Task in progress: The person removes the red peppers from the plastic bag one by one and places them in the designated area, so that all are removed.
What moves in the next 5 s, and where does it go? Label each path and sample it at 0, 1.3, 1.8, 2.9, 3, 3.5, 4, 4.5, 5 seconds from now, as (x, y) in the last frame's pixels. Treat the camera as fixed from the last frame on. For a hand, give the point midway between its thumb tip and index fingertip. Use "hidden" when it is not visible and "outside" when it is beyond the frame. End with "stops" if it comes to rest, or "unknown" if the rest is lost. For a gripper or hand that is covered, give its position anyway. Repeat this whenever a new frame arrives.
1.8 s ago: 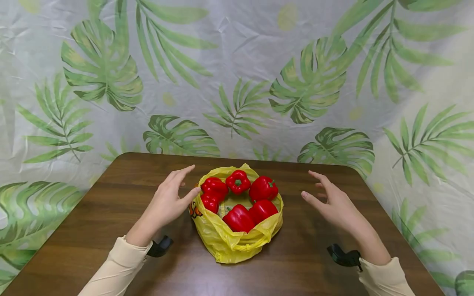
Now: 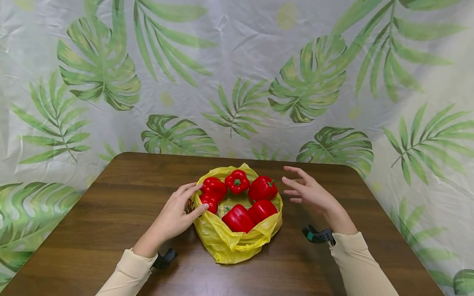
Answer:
red bell pepper: (263, 188) (259, 190) (255, 192) (260, 185) (262, 184) (280, 178) (299, 183) (303, 189) (305, 191)
left hand: (209, 195) (205, 194) (199, 195) (197, 195) unknown
right hand: (285, 172) (265, 183) (260, 185) (266, 176) (268, 175) (285, 167) (305, 171) (307, 178) (310, 178)

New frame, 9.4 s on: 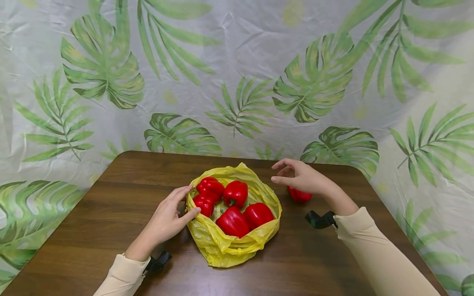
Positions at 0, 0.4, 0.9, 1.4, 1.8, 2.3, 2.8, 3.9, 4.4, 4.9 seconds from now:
red bell pepper: (259, 215) (259, 215) (259, 215) (259, 215) (259, 214) (259, 214) (259, 216) (259, 206) (265, 198) (278, 183)
right hand: (275, 175) (267, 181) (262, 193) (261, 202) (259, 207) (258, 210) (257, 211) (258, 197) (265, 188) (280, 173)

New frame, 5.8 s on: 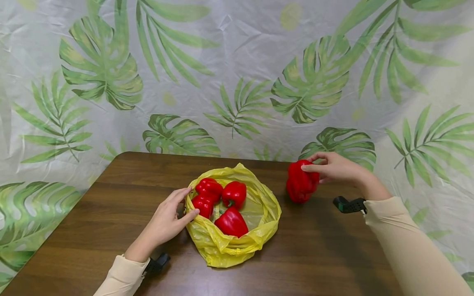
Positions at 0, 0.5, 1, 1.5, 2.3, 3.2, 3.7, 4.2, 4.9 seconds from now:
red bell pepper: (303, 177) (317, 177) (327, 181) (329, 187) (323, 191) stops
right hand: (306, 166) (320, 167) (331, 171) (331, 177) (325, 182) (323, 180) (325, 180) (327, 176) (312, 164)

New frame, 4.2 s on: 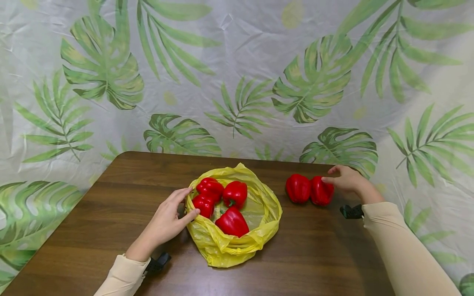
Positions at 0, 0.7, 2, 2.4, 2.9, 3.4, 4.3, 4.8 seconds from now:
right hand: (329, 176) (313, 164) (254, 179) (246, 187) (239, 192) stops

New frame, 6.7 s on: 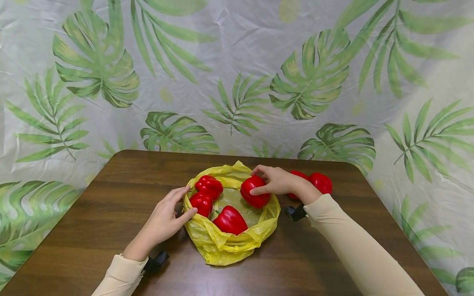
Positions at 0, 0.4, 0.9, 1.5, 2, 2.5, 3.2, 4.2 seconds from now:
red bell pepper: (255, 192) (259, 189) (267, 184) (279, 178) (295, 172) (306, 170) (330, 169) (351, 182)
right hand: (255, 183) (259, 181) (267, 175) (280, 169) (296, 163) (309, 161) (334, 159) (357, 172)

